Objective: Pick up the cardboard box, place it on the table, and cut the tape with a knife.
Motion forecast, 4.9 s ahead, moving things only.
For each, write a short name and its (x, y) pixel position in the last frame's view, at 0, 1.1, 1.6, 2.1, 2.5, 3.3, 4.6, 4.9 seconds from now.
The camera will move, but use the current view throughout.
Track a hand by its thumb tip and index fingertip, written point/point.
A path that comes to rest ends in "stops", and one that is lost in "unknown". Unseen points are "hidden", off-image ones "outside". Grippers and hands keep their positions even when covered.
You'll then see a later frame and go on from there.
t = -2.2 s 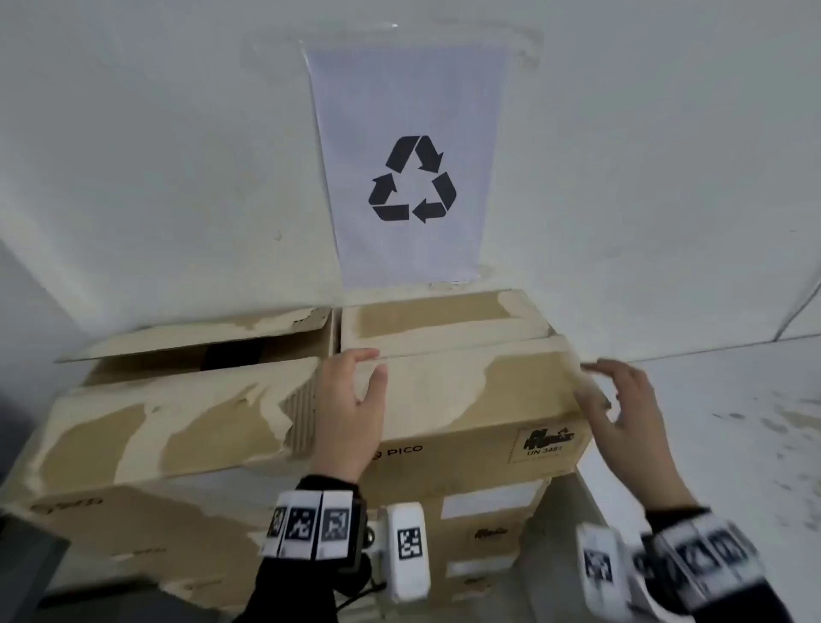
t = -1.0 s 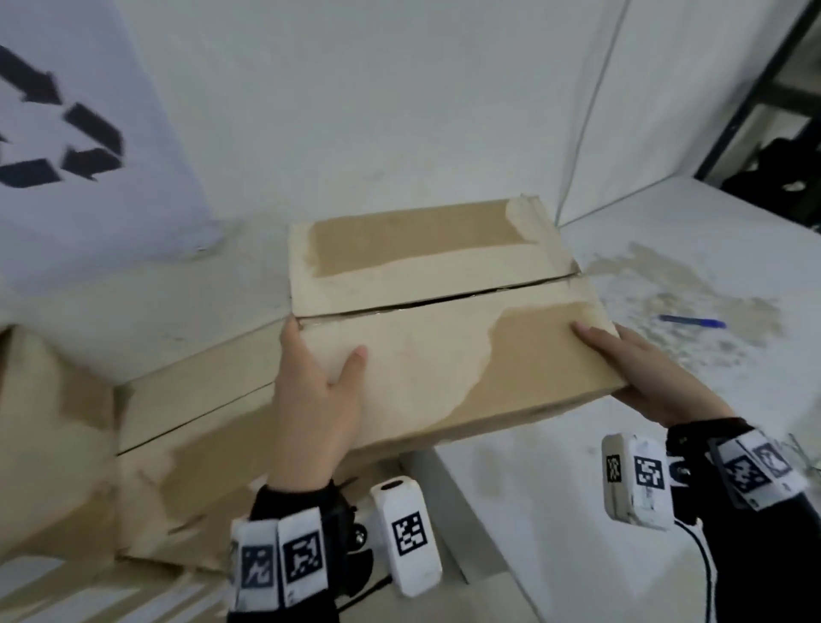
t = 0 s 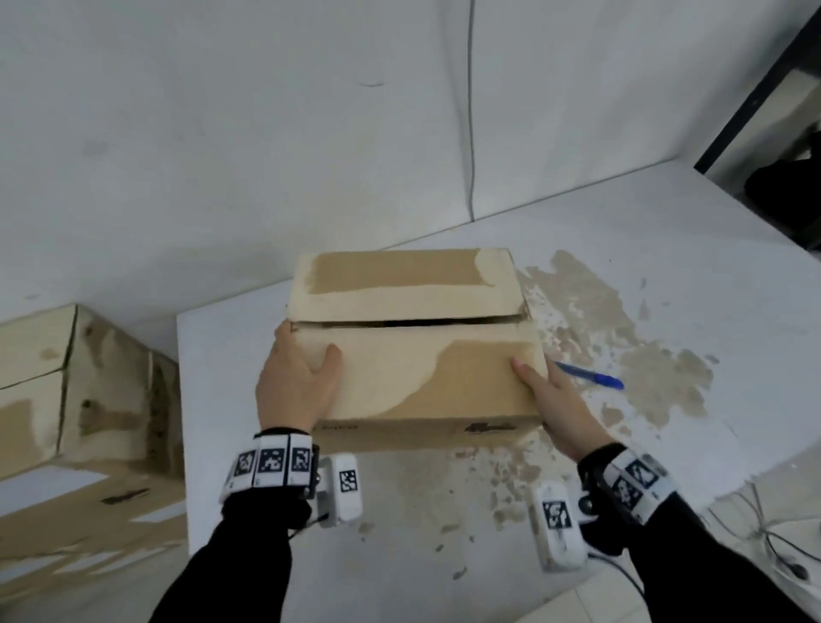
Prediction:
closed brown cardboard box: (413, 347) (554, 304) (485, 386) (413, 412) (409, 412) (374, 425) (367, 424) (375, 431)
blue utility knife: (590, 375) (590, 375) (590, 375) (579, 373) (562, 337) (346, 328) (361, 379) (376, 388)
left hand: (330, 344)/(290, 316) (592, 383)/(541, 330) (524, 414)/(388, 381) (419, 488)/(381, 461) (425, 492)/(366, 452) (372, 453)/(319, 397) (364, 452)/(316, 397) (364, 454)/(318, 394)
right hand: (512, 355)/(517, 345) (634, 317)/(685, 253) (510, 469)/(471, 430) (592, 377)/(597, 376) (577, 355)/(559, 364) (367, 325)/(370, 342) (375, 366)/(377, 366) (393, 374)/(391, 375)

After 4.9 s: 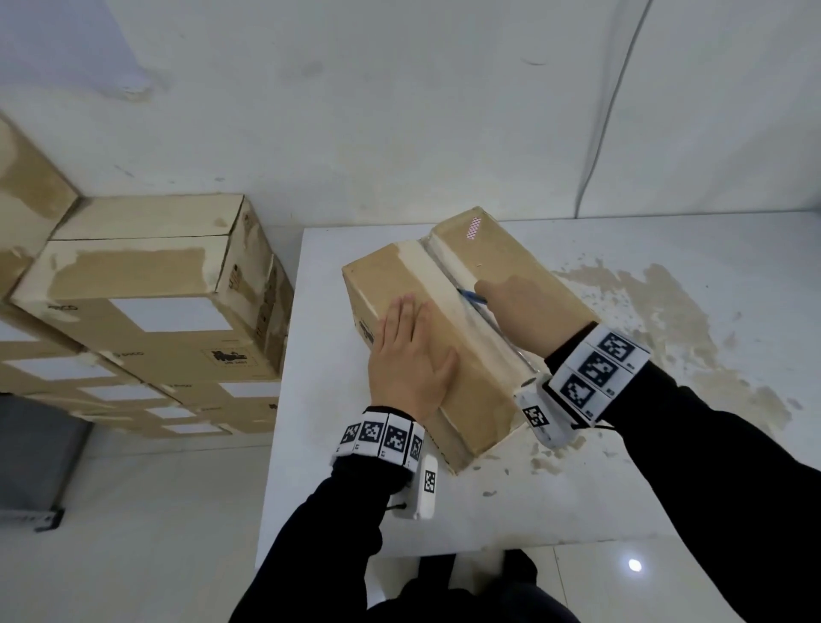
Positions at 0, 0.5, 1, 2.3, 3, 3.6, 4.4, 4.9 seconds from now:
closed brown cardboard box: (464, 334) (475, 332) (474, 332) (484, 327) (495, 332) (495, 322) (517, 332) (520, 335)
blue utility knife: (476, 298) (483, 301) (480, 303) (608, 421) (604, 445) (643, 443) (626, 414) (622, 404)
left hand: (453, 344)/(422, 297) (453, 342)/(420, 296) (452, 343)/(420, 297) (516, 386)/(516, 365) (547, 369)/(523, 361) (535, 352)/(523, 371) (541, 340)/(540, 360) (549, 337)/(544, 359)
right hand: (494, 290)/(488, 295) (516, 316)/(502, 312) (508, 315)/(490, 308) (620, 440)/(596, 412) (608, 446)/(578, 428) (621, 440)/(592, 406) (623, 429)/(585, 386) (629, 428)/(591, 385)

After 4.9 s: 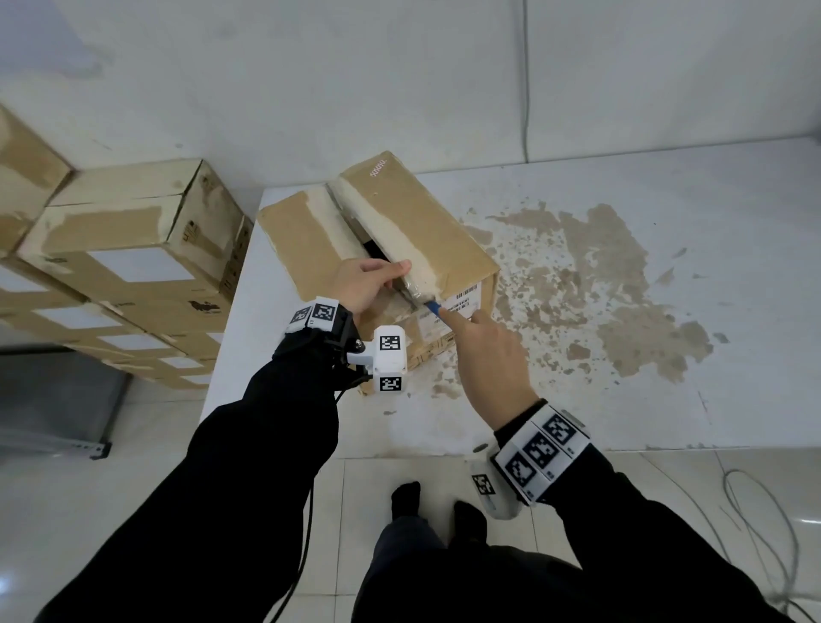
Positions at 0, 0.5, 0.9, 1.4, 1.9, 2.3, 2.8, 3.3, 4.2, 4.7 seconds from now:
closed brown cardboard box: (382, 259) (378, 253) (422, 275) (386, 273) (390, 267) (388, 271) (391, 270) (390, 270) (394, 270) (376, 304)
blue utility knife: (435, 308) (485, 306) (547, 233) (496, 296) (513, 310) (538, 281) (519, 285) (509, 281) (595, 351) (582, 351)
left hand: (414, 262)/(404, 281) (418, 267)/(405, 273) (338, 253)/(355, 245) (462, 277)/(441, 266) (462, 256)/(437, 262) (454, 274)/(438, 277) (444, 242)/(440, 259) (444, 239)/(441, 254) (434, 218)/(415, 249) (354, 373)/(365, 322)
right hand: (479, 342)/(448, 304) (496, 318)/(483, 305) (552, 248)/(541, 259) (502, 306)/(491, 311) (529, 300)/(503, 299) (550, 290)/(535, 276) (532, 292)/(519, 279) (527, 307)/(515, 291) (558, 330)/(556, 315) (478, 268)/(475, 237)

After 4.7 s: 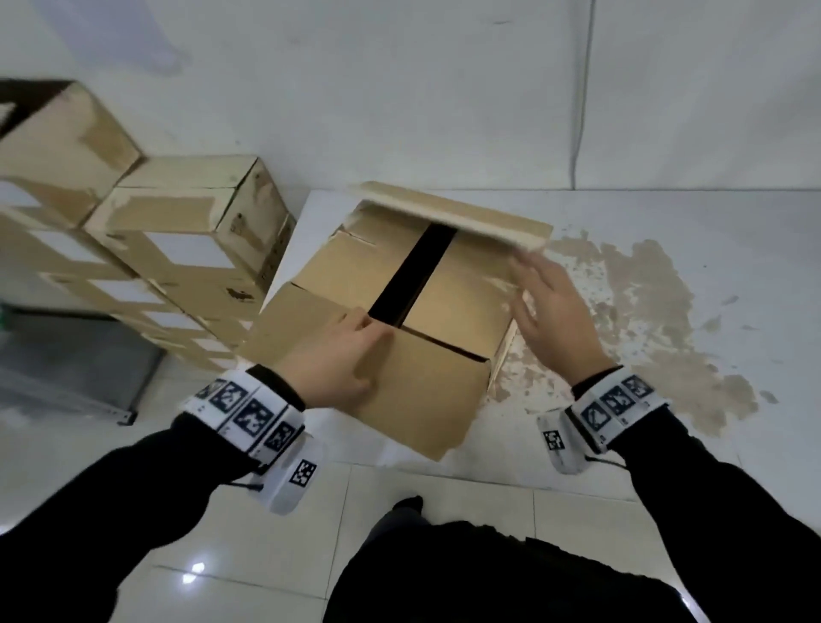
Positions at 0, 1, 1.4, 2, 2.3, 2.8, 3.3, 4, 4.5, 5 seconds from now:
closed brown cardboard box: (404, 315) (408, 293) (397, 293) (360, 236) (355, 263) (355, 253) (354, 254) (376, 277) (393, 280) (406, 267)
left hand: (373, 381)/(391, 332) (370, 345)/(376, 293) (278, 320)/(289, 273) (423, 220)/(415, 141) (397, 277)/(399, 214) (355, 293)/(352, 226) (423, 262)/(403, 243) (439, 324)/(413, 248) (428, 327)/(412, 252) (460, 276)/(445, 232)
right hand: (511, 291)/(512, 260) (495, 272)/(560, 294) (506, 331)/(505, 326) (377, 368)/(435, 346) (443, 367)/(435, 372) (507, 201)/(484, 187) (440, 221)/(429, 209) (450, 248)/(466, 201) (514, 207)/(518, 216) (494, 303)/(496, 298)

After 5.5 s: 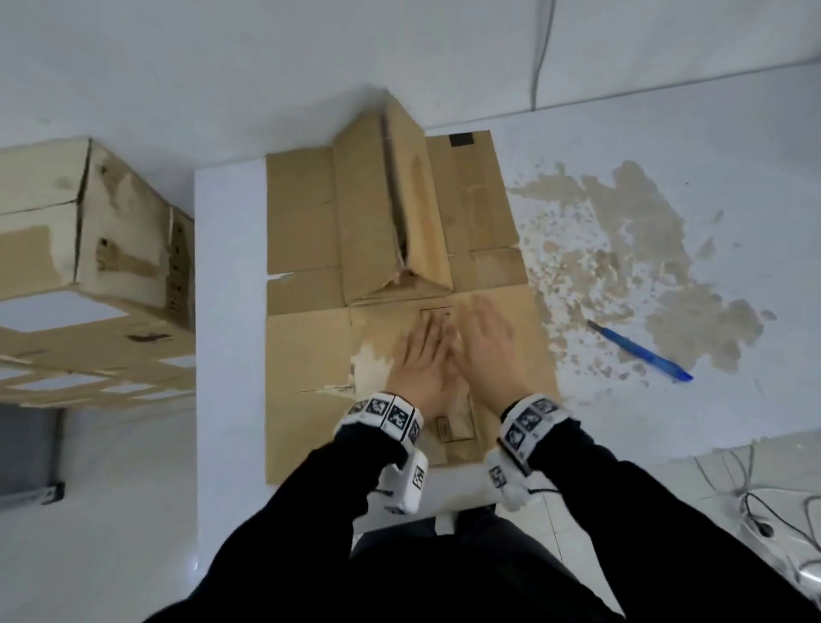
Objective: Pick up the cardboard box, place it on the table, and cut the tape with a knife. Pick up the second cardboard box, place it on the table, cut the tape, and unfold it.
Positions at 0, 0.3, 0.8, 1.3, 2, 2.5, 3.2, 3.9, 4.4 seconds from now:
closed brown cardboard box: (404, 302) (396, 303) (395, 299) (398, 298) (544, 276) outside outside (805, 224) (805, 224)
left hand: (458, 368)/(449, 318) (367, 391)/(351, 340) (387, 259)/(376, 229) (313, 292)/(265, 275) (380, 226)/(366, 224) (750, 140)/(718, 141) (763, 236)/(721, 183) (602, 463)/(624, 474) outside
right hand: (460, 343)/(464, 300) (478, 350)/(497, 311) (387, 260)/(391, 229) (498, 275)/(532, 247) (693, 216)/(686, 206) outside outside (654, 405)/(645, 411) (401, 587)/(399, 586)

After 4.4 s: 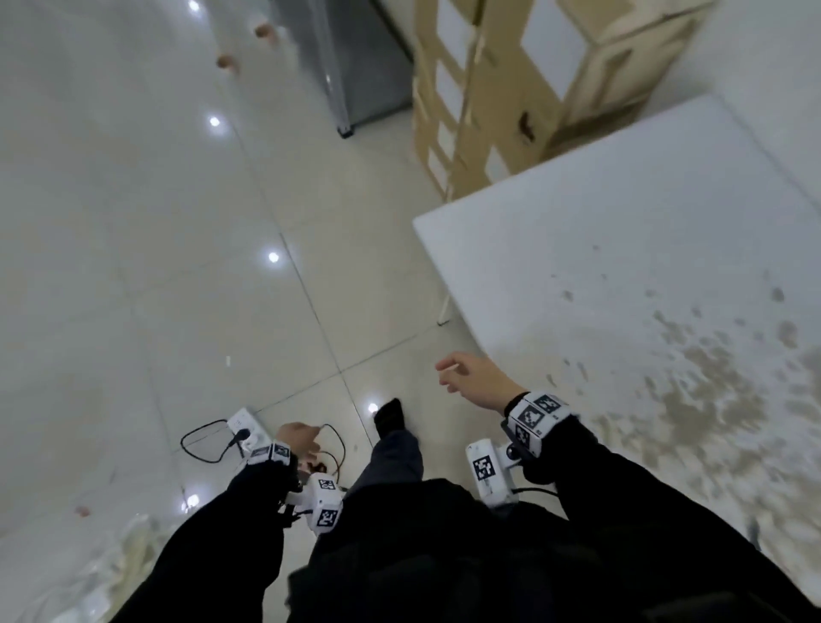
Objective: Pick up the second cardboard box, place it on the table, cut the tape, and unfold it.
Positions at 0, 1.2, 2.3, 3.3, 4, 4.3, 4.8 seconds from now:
cardboard box with torn flaps: hidden outside outside (595, 187) (751, 311) (752, 309) (781, 330)
left hand: (317, 433)/(316, 440) (262, 62)/(264, 76) outside outside/(583, 8) (739, 164)/(733, 172) outside (749, 459)/outside
right hand: (441, 374)/(436, 374) (392, 65)/(391, 80) outside (554, 257)/(594, 264) (773, 401)/(810, 421) outside outside

